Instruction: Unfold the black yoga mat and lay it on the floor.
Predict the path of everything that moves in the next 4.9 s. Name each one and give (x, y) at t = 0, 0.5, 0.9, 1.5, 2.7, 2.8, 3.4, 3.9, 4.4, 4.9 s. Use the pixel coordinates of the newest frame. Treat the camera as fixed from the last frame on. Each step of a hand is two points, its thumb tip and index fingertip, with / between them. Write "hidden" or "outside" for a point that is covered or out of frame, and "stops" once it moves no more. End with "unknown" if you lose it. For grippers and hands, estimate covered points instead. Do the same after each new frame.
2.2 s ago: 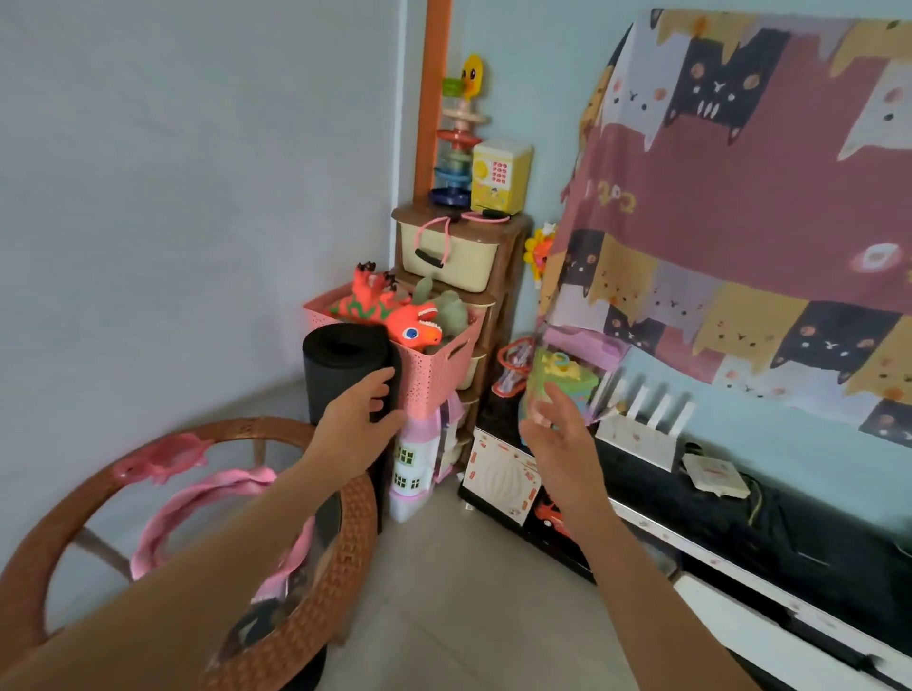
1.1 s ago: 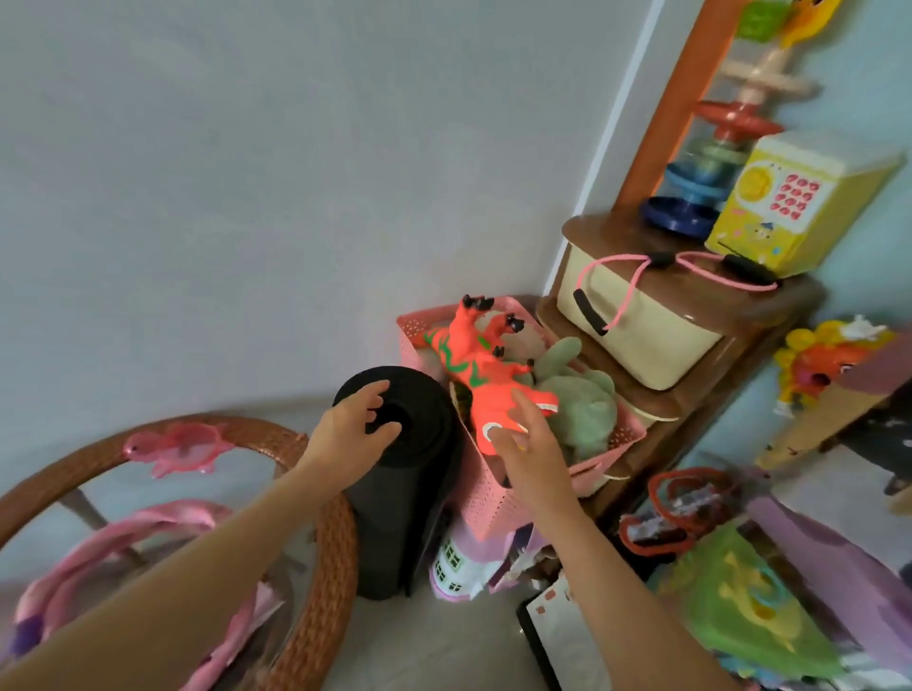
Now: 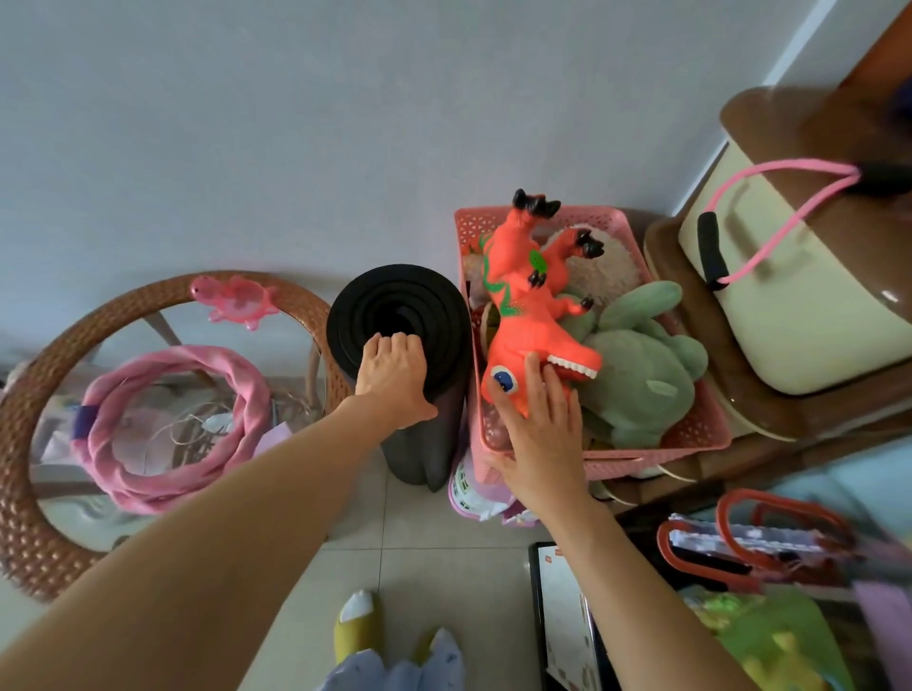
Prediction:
black yoga mat: (406, 363) (402, 393) (400, 464) (313, 621) outside outside outside outside hidden hidden
left hand: (437, 406)/(414, 341) (427, 475)/(415, 419) (412, 562)/(412, 505) outside outside outside unknown
right hand: (489, 442)/(488, 368) (507, 442)/(489, 370) (474, 477)/(496, 405) outside/(351, 672) outside outside unknown

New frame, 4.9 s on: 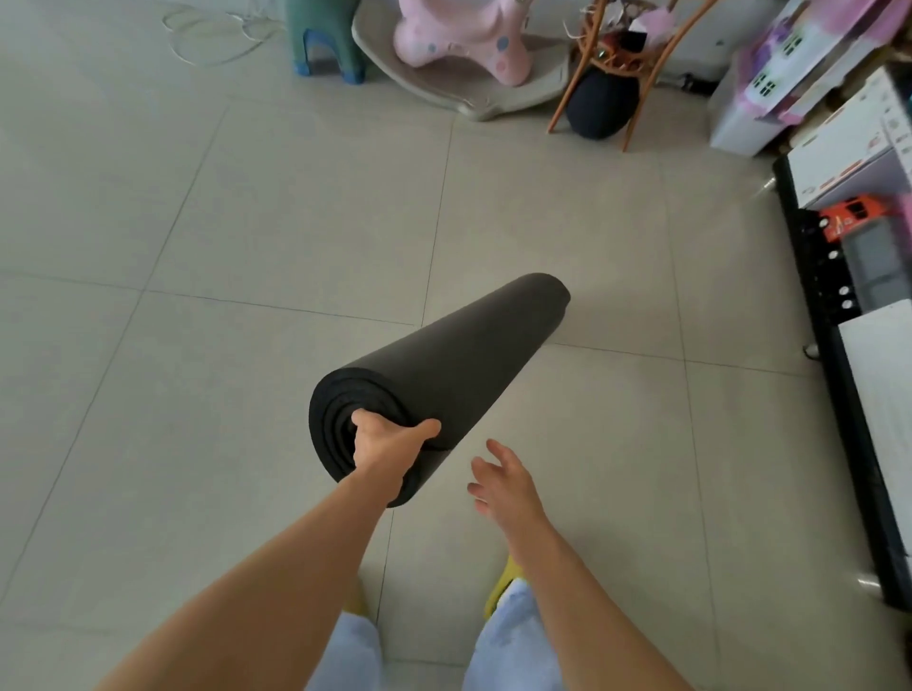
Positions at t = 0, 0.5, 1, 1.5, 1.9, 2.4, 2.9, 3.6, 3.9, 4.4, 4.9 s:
black yoga mat: (445, 373) (437, 390) (470, 362) (469, 365) (469, 365) (457, 361) (414, 378) (388, 382) (383, 380) (411, 381) (426, 382)
left hand: (434, 417)/(375, 414) (394, 471)/(363, 472) (425, 432)/(411, 423) (428, 415)/(394, 402) (426, 382)/(413, 364) (420, 390)/(410, 389) (390, 426)/(385, 429) (361, 371)/(360, 380) (369, 389)/(369, 385) (413, 401)/(435, 386) (464, 397)/(465, 375)
right hand: (474, 462)/(479, 441) (449, 453)/(461, 440) (473, 401)/(496, 391) (468, 383)/(491, 372) (467, 388)/(486, 385) (451, 385)/(477, 373) (414, 401)/(439, 375) (404, 401)/(412, 378) (411, 404)/(418, 381) (449, 403)/(471, 377) (486, 421)/(520, 399)

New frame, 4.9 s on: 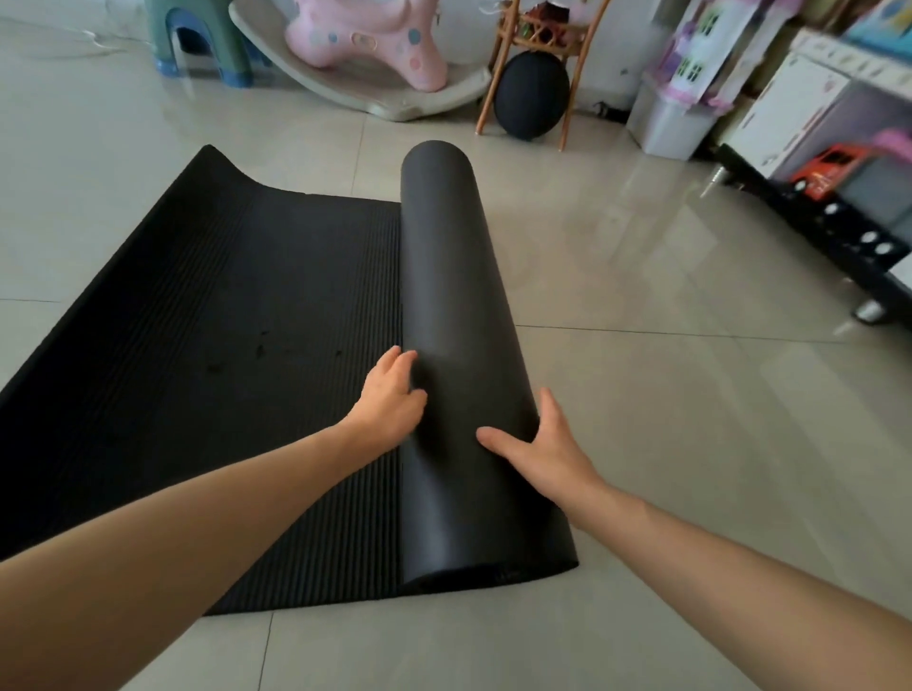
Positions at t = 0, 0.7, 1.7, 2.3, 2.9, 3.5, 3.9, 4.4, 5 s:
black yoga mat: (328, 363) (420, 354) (390, 370) (212, 363) outside outside (4, 387) (177, 384) (299, 371)
left hand: (417, 391)/(412, 351) (566, 433)/(583, 371) (458, 533)/(483, 505) (219, 519)/(293, 487) outside (107, 450)/(140, 425) (221, 403)/(241, 396) (398, 375)/(413, 348) (509, 405)/(506, 392)
right hand: (476, 426)/(534, 379) (645, 414)/(672, 387) (607, 459)/(645, 388) (428, 459)/(474, 392) (150, 499)/(249, 417) (164, 506)/(238, 430) (310, 450)/(350, 383) (381, 461)/(465, 378) (575, 454)/(614, 399)

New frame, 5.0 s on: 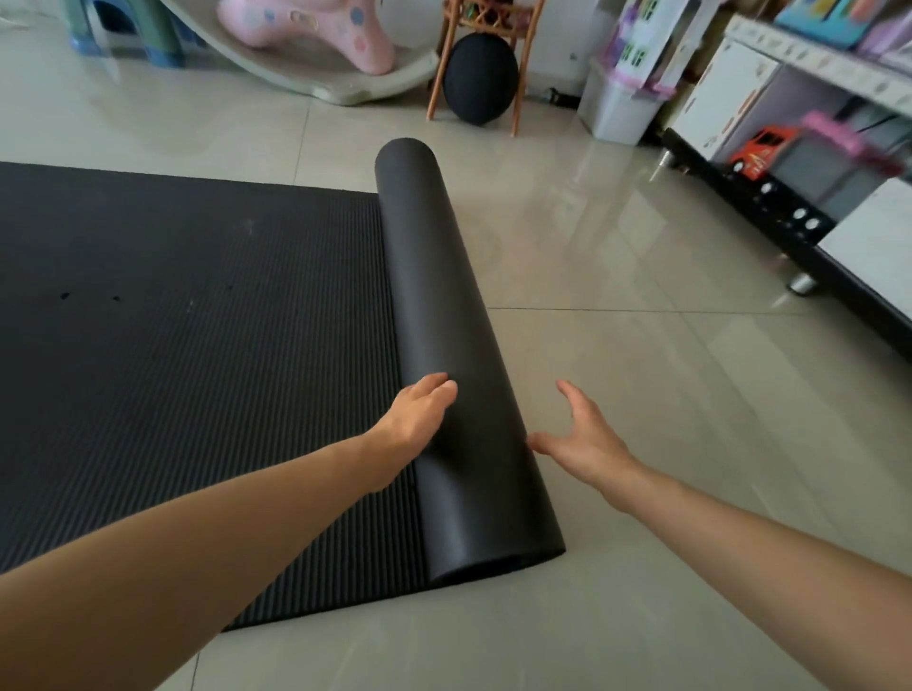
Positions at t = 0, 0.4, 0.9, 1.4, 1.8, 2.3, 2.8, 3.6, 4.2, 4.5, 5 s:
black yoga mat: (221, 356) (288, 351) (306, 367) (243, 364) (77, 359) outside outside outside (96, 374) (145, 368) (196, 372)
left hand: (449, 381)/(448, 370) (554, 392)/(538, 354) (432, 607)/(449, 500) (370, 541)/(425, 486) (208, 538)/(281, 479) outside/(38, 497) outside (261, 387)/(256, 394) (359, 399)/(365, 375) (360, 491)/(364, 456) (321, 596)/(378, 505)
right hand: (519, 428)/(558, 371) (501, 447)/(559, 375) (559, 441)/(595, 379) (545, 460)/(579, 367) (427, 451)/(473, 358) (242, 467)/(321, 370) (146, 500)/(252, 395) (345, 454)/(346, 397) (375, 447)/(426, 370) (456, 443)/(432, 416) (490, 483)/(522, 388)

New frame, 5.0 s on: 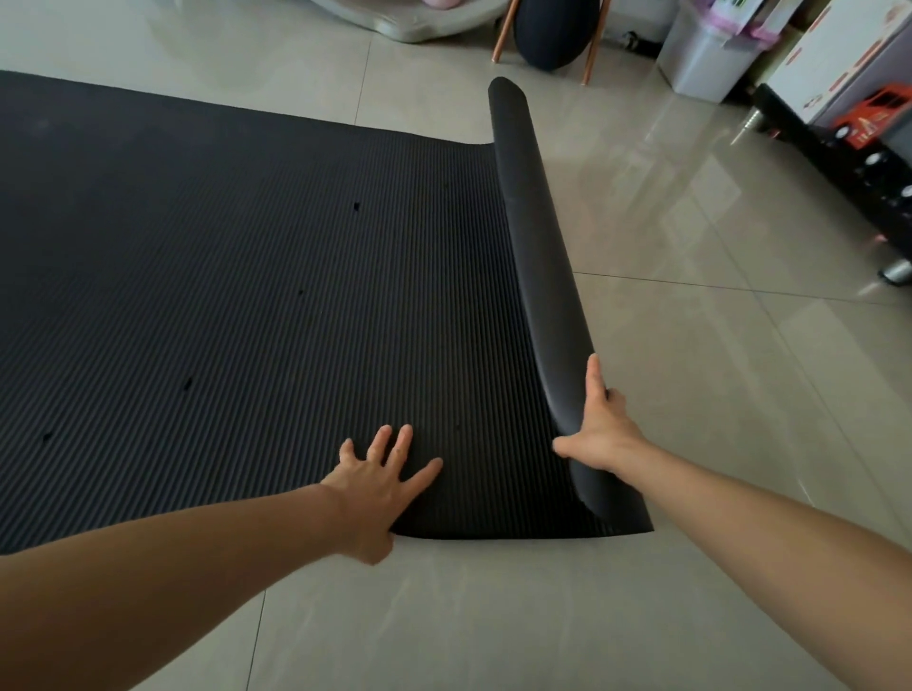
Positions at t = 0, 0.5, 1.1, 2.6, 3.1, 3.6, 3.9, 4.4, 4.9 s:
black yoga mat: (278, 306) (234, 307) (284, 315) (405, 318) (447, 316) (445, 286) (443, 266) (446, 234) (436, 220)
left hand: (384, 530)/(440, 452) (314, 487)/(376, 436) (359, 538)/(382, 444) (504, 434)/(507, 390) (558, 388)/(545, 355) (551, 393)/(532, 367) (537, 326)/(528, 312) (524, 261)/(508, 241) (518, 266)/(500, 241)
right hand: (551, 445)/(594, 354) (552, 421)/(560, 340) (607, 426)/(606, 423) (635, 457)/(642, 406) (607, 459)/(627, 426) (565, 325)/(589, 300) (558, 291)/(580, 272) (548, 272)/(572, 256) (509, 190)/(525, 174)

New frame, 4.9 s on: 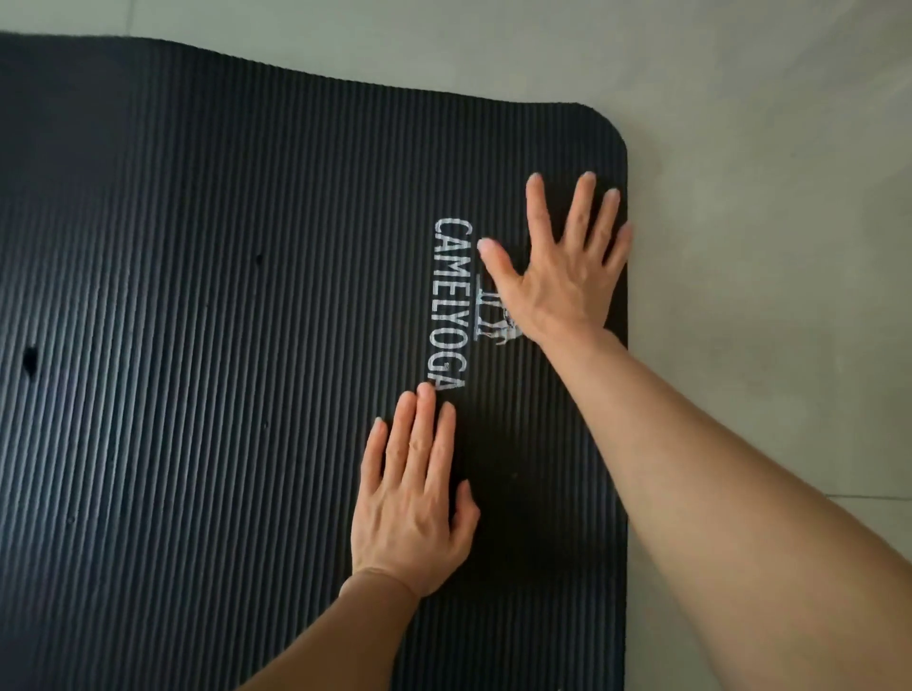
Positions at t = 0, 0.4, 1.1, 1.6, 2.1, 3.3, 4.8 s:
black yoga mat: (292, 370) (293, 359) (287, 483) (297, 452) (305, 417) (283, 467) outside
left hand: (459, 480)/(438, 400) (462, 483)/(439, 402) (463, 485)/(431, 408) (467, 463)/(421, 388) (481, 389)/(450, 314) (473, 395)/(449, 321) outside/(426, 676)
right hand: (488, 241)/(541, 177) (489, 174)/(535, 110) (525, 444)/(591, 387) (501, 428)/(581, 368) (498, 413)/(578, 339) (478, 579)/(536, 509) outside

